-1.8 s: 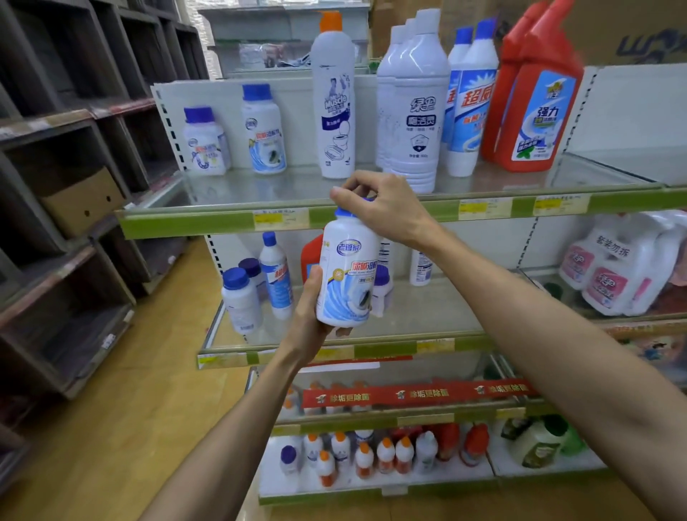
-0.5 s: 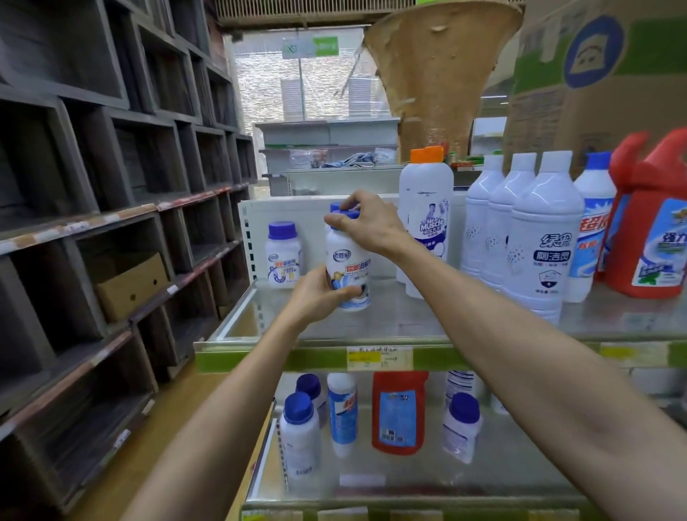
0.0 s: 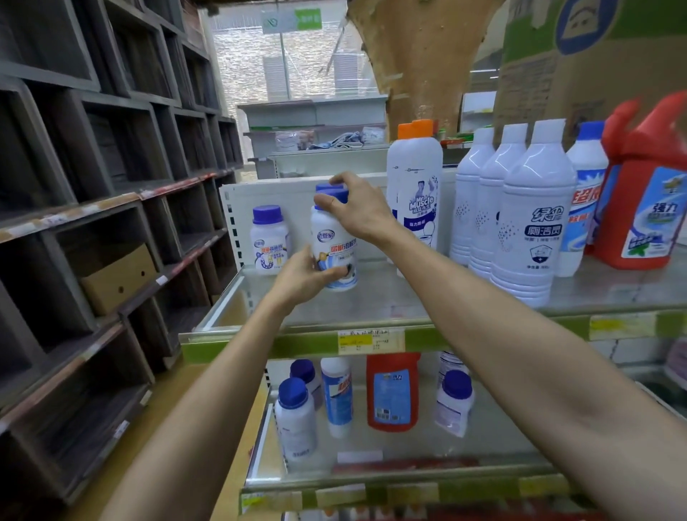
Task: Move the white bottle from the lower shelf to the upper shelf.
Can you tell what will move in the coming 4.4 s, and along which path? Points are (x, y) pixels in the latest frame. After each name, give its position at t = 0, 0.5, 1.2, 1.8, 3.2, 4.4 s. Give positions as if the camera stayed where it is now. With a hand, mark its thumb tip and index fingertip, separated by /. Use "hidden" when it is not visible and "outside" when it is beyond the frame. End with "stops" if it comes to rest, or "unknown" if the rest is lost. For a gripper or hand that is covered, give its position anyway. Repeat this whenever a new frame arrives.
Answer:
wide white bottle with blue cap: (295, 421) (295, 421) (295, 421) (291, 417) (291, 392) (279, 307)
left hand: (350, 269)/(333, 258) (331, 384)/(339, 381) (308, 472)/(318, 465) (255, 437)/(262, 433) (250, 394)/(290, 373) (250, 312)/(325, 320)
right hand: (315, 195)/(331, 182) (376, 352)/(375, 359) (360, 427)/(360, 441) (282, 403)/(285, 373) (251, 328)/(276, 319) (234, 206)/(269, 241)

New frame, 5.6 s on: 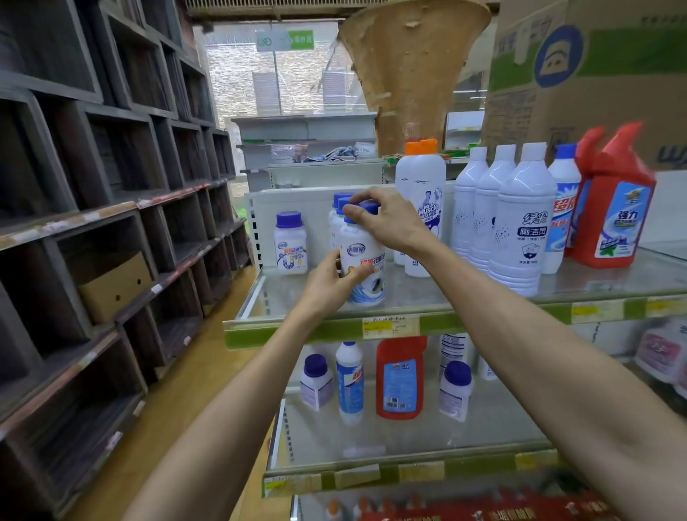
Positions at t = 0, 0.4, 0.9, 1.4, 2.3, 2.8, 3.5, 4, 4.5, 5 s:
small white bottle with purple cap: (455, 391) (455, 391) (455, 391) (455, 389) (432, 366) (360, 317) (333, 320) (295, 274) (290, 266) (286, 257)
left hand: (372, 264)/(360, 255) (342, 375)/(347, 364) (407, 406)/(406, 400) (414, 393)/(411, 387) (442, 391)/(419, 348) (330, 321)/(367, 319) (298, 322)/(347, 323) (305, 297)/(295, 275) (297, 285)/(291, 266) (296, 273)/(278, 252)
right hand: (345, 206)/(352, 202) (426, 327)/(427, 330) (474, 408)/(473, 411) (452, 377)/(449, 356) (427, 340)/(427, 321) (353, 264)/(349, 265) (330, 263)/(325, 268) (287, 223)/(286, 218) (276, 228)/(278, 221) (281, 227)/(280, 213)

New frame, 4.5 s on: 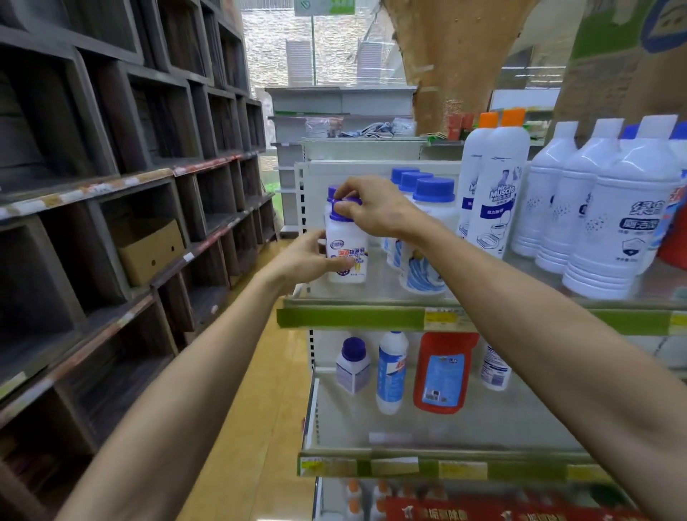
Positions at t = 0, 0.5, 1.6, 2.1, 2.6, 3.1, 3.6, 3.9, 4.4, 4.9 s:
slim white bottle with blue label: (392, 372) (392, 372) (401, 368) (452, 380) (452, 374) (583, 416) outside outside outside outside
left hand: (354, 265)/(345, 244) (350, 253)/(330, 229) (409, 337)/(402, 329) (444, 341)/(447, 320) (411, 289)/(421, 300) (600, 258)/(594, 277) outside outside outside outside
right hand: (337, 202)/(337, 194) (339, 201)/(337, 186) (479, 412)/(472, 408) (463, 438)/(460, 385) (482, 443)/(492, 391) (587, 513)/(557, 432) outside/(686, 386) outside outside (672, 250)/(680, 232)

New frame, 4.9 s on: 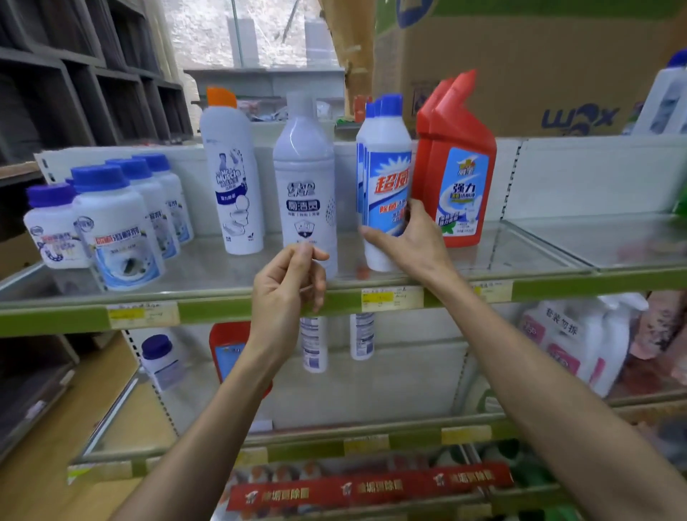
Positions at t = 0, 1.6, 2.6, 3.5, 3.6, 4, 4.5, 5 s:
tall white bottle with orange cap: (363, 334) (361, 336) (351, 400) (243, 418) (223, 375) (185, 219) (211, 179) (214, 183)
left hand: (306, 243)/(328, 259) (309, 368)/(326, 378) (361, 409)/(379, 422) (181, 436)/(248, 456) (148, 405)/(234, 414) (173, 289)/(194, 268) (220, 226)/(218, 215) (218, 233)/(212, 218)
right hand: (361, 229)/(392, 210) (359, 305)/(360, 303) (357, 333)/(349, 338) (230, 333)/(243, 338) (200, 287)/(216, 296) (123, 115)/(150, 122) (152, 96)/(181, 105) (177, 115)/(214, 94)

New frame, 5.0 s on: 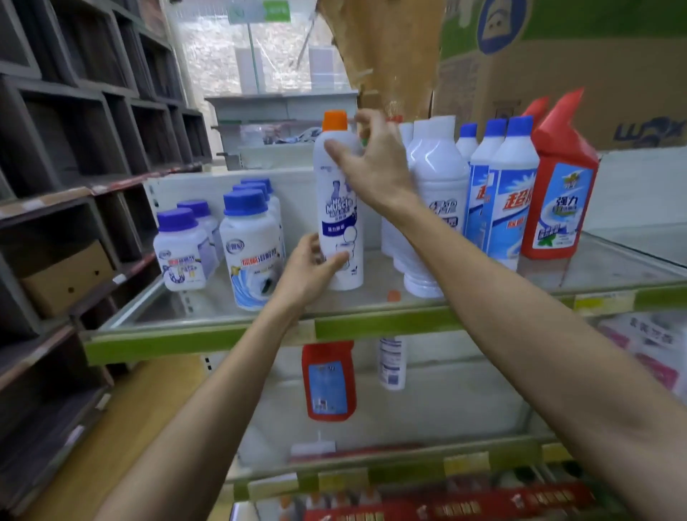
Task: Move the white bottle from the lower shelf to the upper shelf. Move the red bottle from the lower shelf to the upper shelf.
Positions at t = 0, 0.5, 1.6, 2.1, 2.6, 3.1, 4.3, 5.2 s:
red angled-neck cleaner bottle: (328, 381) (328, 381) (335, 377) (308, 391) (374, 478) (470, 418) (587, 193) (565, 193)
left hand: (345, 252)/(329, 237) (301, 419)/(307, 412) (360, 414)/(325, 374) (314, 398)/(306, 385) (360, 480)/(377, 483) (457, 422)/(479, 424) (623, 184)/(589, 200) (595, 194)/(557, 199)
right hand: (326, 141)/(352, 121) (372, 409)/(370, 407) (332, 369)/(340, 351) (352, 383)/(359, 377) (362, 390)/(365, 403) (475, 314)/(503, 374) (664, 116)/(643, 147) (655, 138)/(619, 164)

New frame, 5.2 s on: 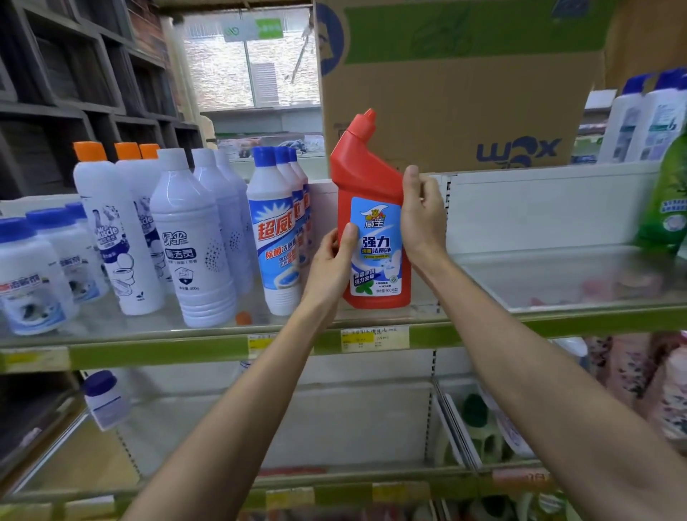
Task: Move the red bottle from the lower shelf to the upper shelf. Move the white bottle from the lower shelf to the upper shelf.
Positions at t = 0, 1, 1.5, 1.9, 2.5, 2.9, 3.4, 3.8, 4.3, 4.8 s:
red angled-neck cleaner bottle: (371, 220) (389, 219) stops
tall white bottle with orange cap: (245, 371) (245, 371) (245, 371) (247, 367) (170, 470) outside outside outside (63, 228) (85, 239)
left hand: (355, 225)/(348, 227) (114, 426)/(137, 428) (134, 442)/(148, 446) (157, 448)/(168, 448) outside/(164, 497) outside outside outside (84, 272)/(87, 254) (99, 280)/(108, 265)
right hand: (412, 167)/(397, 193) (213, 418)/(204, 448) (236, 378)/(261, 367) (232, 358)/(251, 353) (148, 451)/(187, 442) outside/(11, 446) outside outside (16, 157)/(73, 151) (49, 176)/(88, 172)

